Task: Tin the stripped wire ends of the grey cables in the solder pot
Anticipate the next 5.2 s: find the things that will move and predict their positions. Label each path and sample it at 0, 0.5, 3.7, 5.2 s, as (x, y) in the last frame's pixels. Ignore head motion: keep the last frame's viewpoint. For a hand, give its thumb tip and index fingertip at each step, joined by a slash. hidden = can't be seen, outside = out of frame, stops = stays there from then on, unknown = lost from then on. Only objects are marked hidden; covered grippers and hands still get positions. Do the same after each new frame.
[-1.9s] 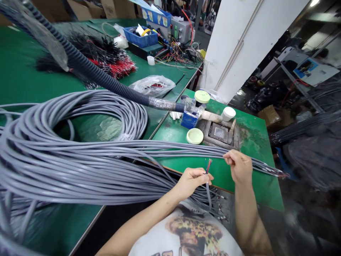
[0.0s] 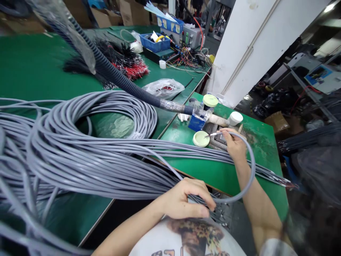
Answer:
grey cable with stripped coloured wire ends: (242, 138) (233, 134) (223, 188) (245, 208)
left hand: (208, 218)/(217, 215) (213, 203)/(219, 197) (221, 184)/(224, 185) (230, 183)/(232, 186)
right hand: (224, 131)/(220, 130) (212, 127)/(210, 129) (221, 190)/(221, 193) (244, 215)/(247, 223)

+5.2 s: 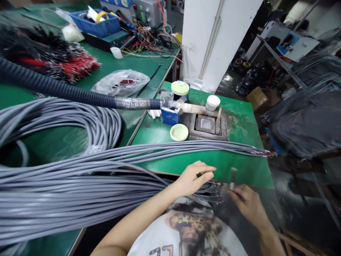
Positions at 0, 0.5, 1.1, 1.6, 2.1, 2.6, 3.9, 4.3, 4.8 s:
grey cable with stripped coloured wire ends: hidden hidden (209, 168) (207, 181) (206, 181) (206, 181) (212, 179) (213, 172) (213, 171)
left hand: (211, 173)/(215, 173) (209, 151)/(208, 149) (203, 177)/(204, 170) (208, 180)/(205, 181) (195, 165)/(196, 165) (195, 164)/(196, 165) (214, 165)/(211, 168) (206, 155)/(205, 155) (203, 155)/(202, 158)
right hand: (231, 195)/(235, 201) (215, 189)/(209, 190) (218, 184)/(211, 177) (207, 186)/(206, 193) (207, 182)/(202, 188) (206, 182)/(202, 188) (210, 171)/(208, 181) (213, 169)/(211, 179) (212, 167)/(208, 177)

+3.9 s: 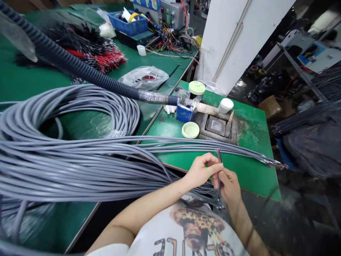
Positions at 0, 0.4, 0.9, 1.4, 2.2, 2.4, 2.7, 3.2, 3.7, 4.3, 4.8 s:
grey cable with stripped coloured wire ends: (220, 179) (221, 173) (221, 171) (212, 171) (218, 182) (219, 187) (217, 184) (217, 182) (219, 182) (227, 179) (222, 164)
left hand: (224, 166)/(220, 168) (217, 154)/(215, 155) (214, 155)/(212, 157) (207, 155)/(206, 155) (212, 166)/(212, 166) (214, 171)/(214, 170) (213, 161)/(210, 165) (209, 161)/(211, 162) (207, 159)/(206, 156) (186, 148)/(186, 153) (197, 158)/(195, 162)
right hand: (219, 171)/(215, 181) (222, 169)/(218, 178) (220, 167)/(216, 177) (209, 170)/(210, 180) (213, 167)/(209, 175) (215, 164)/(210, 165) (215, 165)/(212, 166) (214, 161)/(212, 162) (217, 160)/(215, 164) (217, 150)/(217, 154) (192, 127)/(196, 129)

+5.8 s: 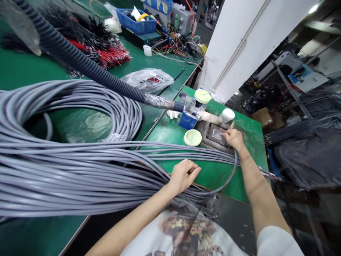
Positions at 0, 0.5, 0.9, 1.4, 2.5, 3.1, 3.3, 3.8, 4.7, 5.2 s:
grey cable with stripped coloured wire ends: (235, 162) (236, 162) (229, 168) (222, 169) (233, 161) (236, 174) (229, 190) (211, 166) (212, 190) (206, 189)
left hand: (199, 168)/(197, 173) (199, 168)/(197, 172) (199, 168)/(197, 172) (199, 168)/(198, 172) (200, 168)/(198, 172) (200, 169)/(198, 172) (204, 169)/(202, 168) (205, 163)/(203, 162) (213, 177)/(213, 180) (207, 176)/(208, 179)
right hand: (223, 133)/(225, 137) (223, 134)/(226, 138) (203, 133)/(207, 138) (195, 134)/(198, 135) (221, 133)/(223, 136) (222, 141)/(225, 150) (215, 156)/(217, 164) (209, 165)/(205, 166) (209, 168)/(208, 168) (214, 159)/(211, 164)

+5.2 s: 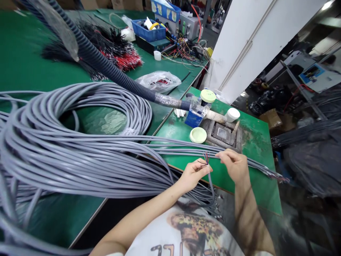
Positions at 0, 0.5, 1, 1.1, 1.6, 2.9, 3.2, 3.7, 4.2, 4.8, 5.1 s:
grey cable with stripped coloured wire ends: (210, 182) (209, 181) (209, 181) (210, 181) (236, 145) (250, 133) (249, 135) (244, 134) (229, 171) (219, 190) (217, 192)
left hand: (211, 169)/(212, 173) (208, 167)/(209, 172) (206, 162)/(207, 166) (206, 161)/(207, 165) (197, 170)/(202, 169) (188, 164)/(192, 163) (189, 164)/(193, 163) (188, 164)/(192, 163) (210, 164)/(216, 160) (215, 172)/(219, 176) (215, 173)/(217, 178)
right hand: (218, 154)/(215, 158) (212, 159)/(209, 168) (214, 173)/(206, 167) (212, 174)/(204, 169) (220, 140)/(215, 136) (231, 127)/(229, 127) (234, 127)/(233, 127) (231, 126)/(231, 127) (221, 166)/(222, 159) (212, 184)/(215, 181) (219, 184)/(214, 179)

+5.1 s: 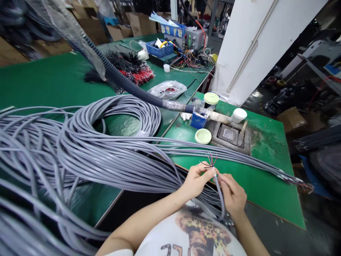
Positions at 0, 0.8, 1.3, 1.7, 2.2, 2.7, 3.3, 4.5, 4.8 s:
grey cable with stripped coloured wire ends: (219, 190) (214, 184) (212, 176) (213, 167) (222, 186) (218, 184) (221, 184) (238, 159) hidden
left hand: (216, 171)/(219, 176) (204, 167)/(203, 163) (204, 170)/(206, 164) (203, 166)/(205, 163) (204, 163)/(209, 162) (210, 163)/(208, 165) (212, 165)/(211, 168) (202, 162)/(203, 162) (202, 163)/(204, 162)
right hand: (222, 184)/(217, 177) (212, 183)/(213, 196) unknown

